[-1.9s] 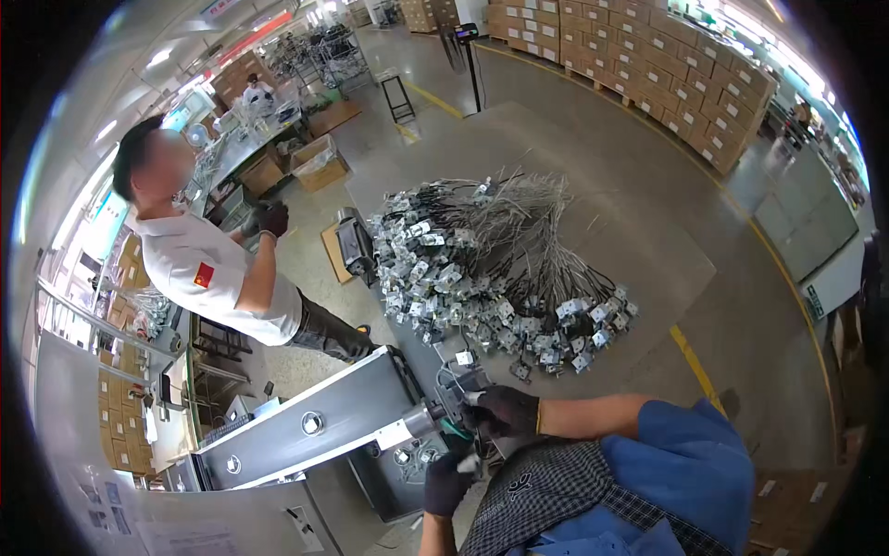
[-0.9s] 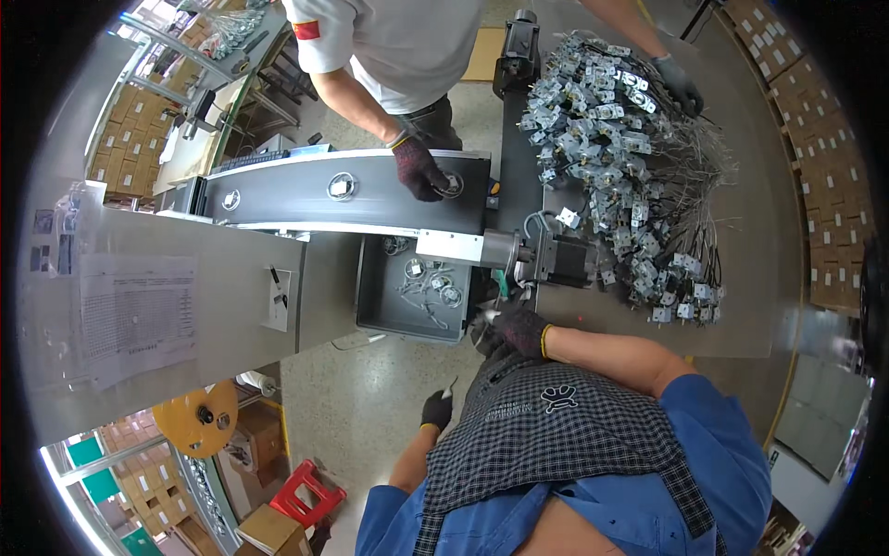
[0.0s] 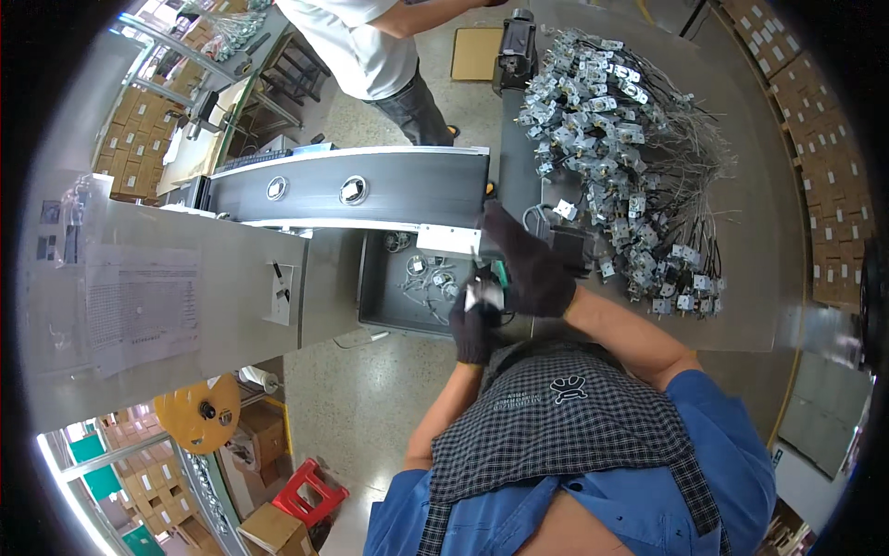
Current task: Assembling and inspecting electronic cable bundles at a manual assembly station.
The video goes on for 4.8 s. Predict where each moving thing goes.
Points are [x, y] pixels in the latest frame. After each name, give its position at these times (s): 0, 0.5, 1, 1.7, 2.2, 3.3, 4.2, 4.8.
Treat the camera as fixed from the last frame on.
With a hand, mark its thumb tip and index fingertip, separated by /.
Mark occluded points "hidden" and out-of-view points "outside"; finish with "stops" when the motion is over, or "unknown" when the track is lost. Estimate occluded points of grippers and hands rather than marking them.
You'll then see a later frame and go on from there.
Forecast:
metal thermostat with capillary wire: [482, 293] [468, 301] [452, 313] [390, 378] [441, 377] [420, 382] [474, 325] [447, 296]
left hand: [474, 291]/[482, 280] [470, 287]/[488, 285] [490, 304]/[475, 280] [401, 366]/[406, 345] [450, 372]/[449, 359] [428, 384]/[413, 385] [480, 334]/[474, 323] [452, 287]/[451, 273]
right hand: [491, 279]/[486, 222] [509, 264]/[515, 225] [520, 247]/[526, 209] [573, 232]/[571, 226] [523, 322]/[523, 323] [494, 277]/[486, 285] [493, 292]/[487, 292] [530, 300]/[526, 279]

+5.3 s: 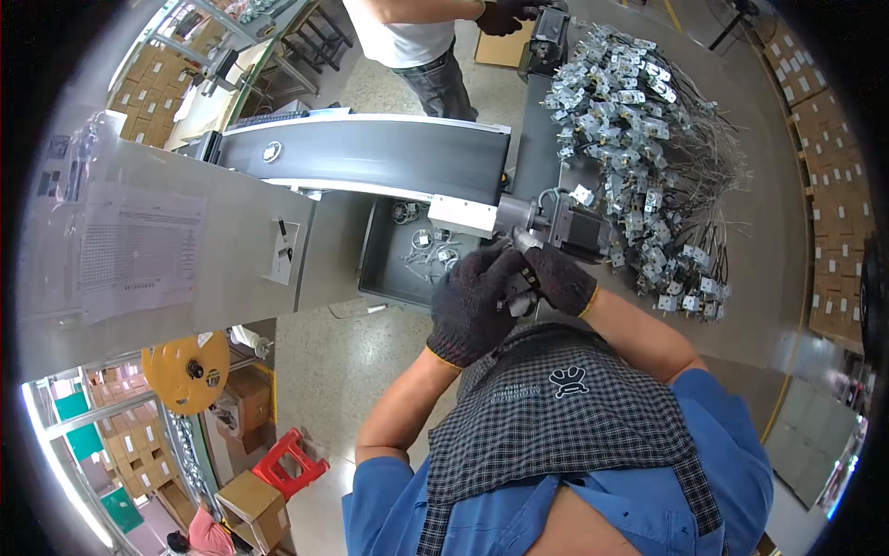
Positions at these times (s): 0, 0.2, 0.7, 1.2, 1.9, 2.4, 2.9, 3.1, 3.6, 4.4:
metal thermostat with capillary wire: [520, 296] [527, 304] [551, 237] [450, 152] [438, 113] stops
metal thermostat with capillary wire: hidden hidden hidden hidden hidden hidden [716, 234] [632, 290] [490, 341] [480, 320]
left hand: [530, 304]/[522, 253] [532, 313]/[527, 270] [539, 300]/[523, 248] [450, 166]/[435, 166] [498, 211]/[505, 204] [495, 180]/[499, 205] [501, 189]/[487, 170] [598, 276]/[605, 260] [478, 347]/[474, 339] [480, 328]/[477, 319]
right hand: [520, 233]/[498, 255] [512, 258]/[500, 277] [539, 247]/[522, 252] [517, 244]/[526, 205] [513, 222]/[519, 211] [653, 182]/[678, 176] [723, 206]/[719, 194] [652, 222]/[631, 226] [549, 241]/[536, 257] [500, 275]/[492, 284]

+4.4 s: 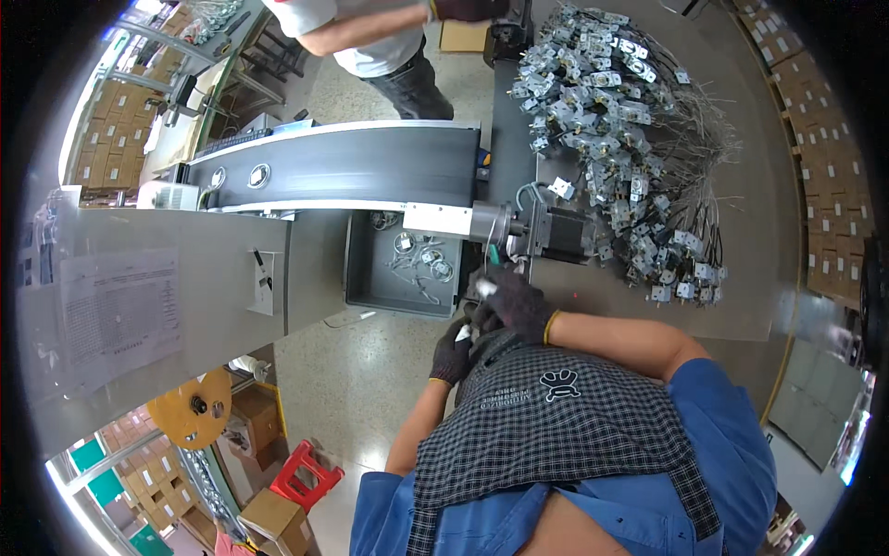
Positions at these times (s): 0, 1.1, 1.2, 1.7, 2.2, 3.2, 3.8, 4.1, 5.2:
metal thermostat with capillary wire: [465, 334] [499, 329] [499, 328] [553, 299] [414, 166] [223, 165] stops
metal thermostat with capillary wire: hidden hidden hidden hidden [657, 239] [585, 275] [494, 340] [452, 376] [474, 261]
left hand: [471, 331]/[467, 320] [510, 320]/[491, 274] [513, 327]/[497, 288] [521, 317]/[508, 272] [417, 167]/[404, 160] [515, 273]/[540, 287] [497, 334]/[496, 315] [452, 374]/[451, 364] [478, 254]/[484, 247]
right hand: [482, 283]/[476, 292] [488, 255]/[468, 278] [492, 270]/[476, 286] [506, 259]/[490, 263] [653, 239]/[662, 225] [587, 270]/[568, 260] [576, 243]/[558, 263] [482, 269]/[472, 289] [536, 269]/[523, 273]

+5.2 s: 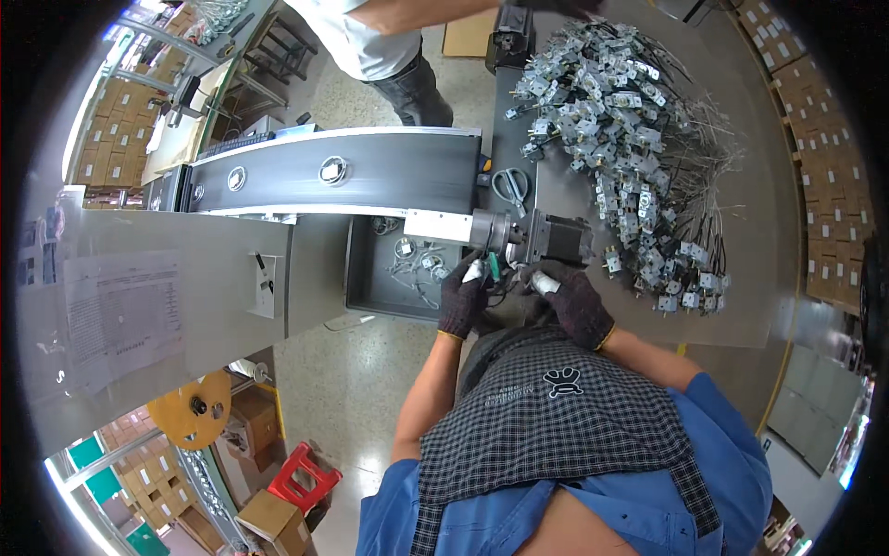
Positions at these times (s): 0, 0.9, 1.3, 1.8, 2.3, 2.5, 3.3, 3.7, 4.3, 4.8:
metal thermostat with capillary wire: [476, 274] [512, 319] [511, 297] [435, 169] [361, 167] stops
metal thermostat with capillary wire: hidden hidden hidden [669, 208] [691, 314] [647, 328] [437, 395] [448, 357] [483, 291] [504, 409]
left hand: [480, 266]/[486, 258] [522, 328]/[506, 288] [527, 306]/[501, 255] [432, 167]/[409, 158] [565, 281]/[573, 264] [546, 321]/[542, 279] [446, 389]/[447, 391] [453, 357]/[455, 363] [476, 263]/[483, 256] [495, 316]/[477, 280]
right hand: [538, 282]/[525, 285] [489, 285]/[476, 297] [500, 268]/[485, 257] [644, 218]/[657, 215] [565, 316]/[569, 288] [583, 289]/[566, 285] [487, 283]/[478, 298] [484, 280]/[477, 296] [529, 294]/[518, 292] [475, 262]/[463, 249]

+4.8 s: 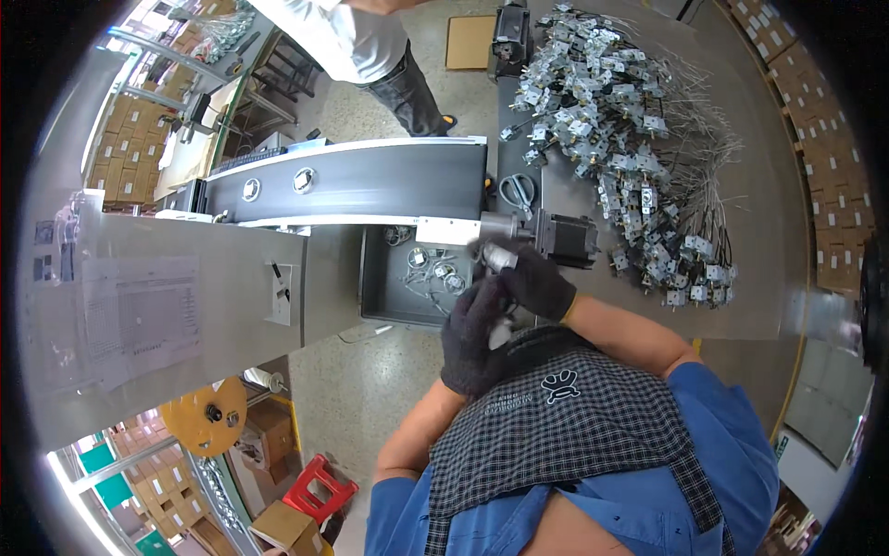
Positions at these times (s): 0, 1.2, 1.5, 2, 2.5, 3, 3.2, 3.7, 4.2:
metal thermostat with capillary wire: [499, 320] [448, 160] [342, 166] stops
metal thermostat with capillary wire: hidden hidden [669, 173] [551, 304] [460, 380] [456, 384] [479, 330] [483, 269] [503, 320]
left hand: [507, 311]/[488, 277] [429, 179]/[416, 174] [443, 217]/[435, 193] [545, 295]/[553, 288] [469, 385]/[462, 369] [465, 390]/[463, 383] [484, 333]/[485, 322] [489, 271]/[493, 258] [507, 304]/[494, 275]
right hand: [486, 259]/[474, 249] [665, 191]/[678, 185] [658, 183]/[665, 168] [562, 277]/[553, 283] [489, 264]/[478, 286] [492, 292]/[479, 306] [492, 289]/[486, 292] [540, 278]/[529, 277] [500, 258]/[486, 242]

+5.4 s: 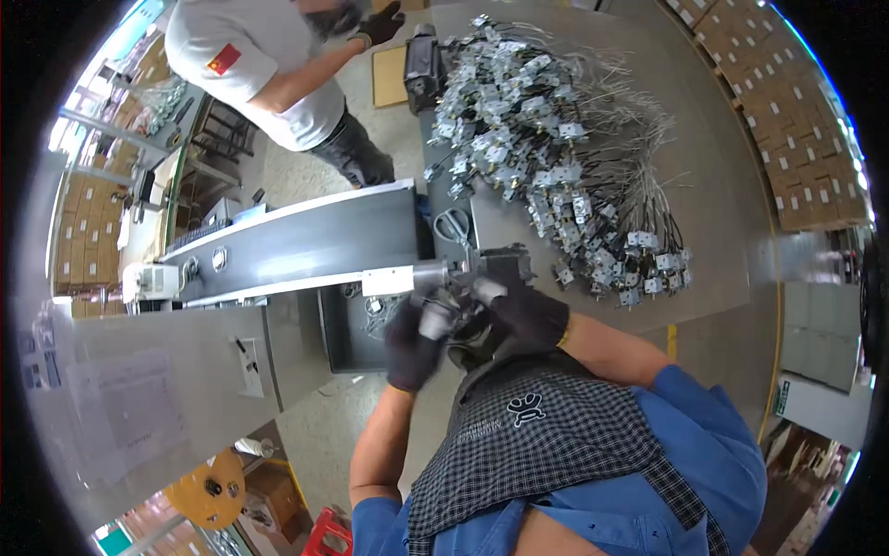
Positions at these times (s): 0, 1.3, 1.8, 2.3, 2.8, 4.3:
metal thermostat with capillary wire: [439, 317] [322, 231] stops
metal thermostat with capillary wire: hidden [540, 304] [467, 373] [445, 433] [449, 442] [480, 343]
left hand: [441, 313]/[427, 288] [537, 271]/[557, 290] [475, 370]/[479, 361] [451, 430]/[448, 426] [459, 435]/[455, 432] [491, 356]/[461, 319]
right hand: [473, 298]/[461, 298] [554, 297]/[550, 289] [544, 253]/[523, 272] [434, 302]/[429, 323] [445, 328]/[442, 348] [458, 332]/[445, 332]

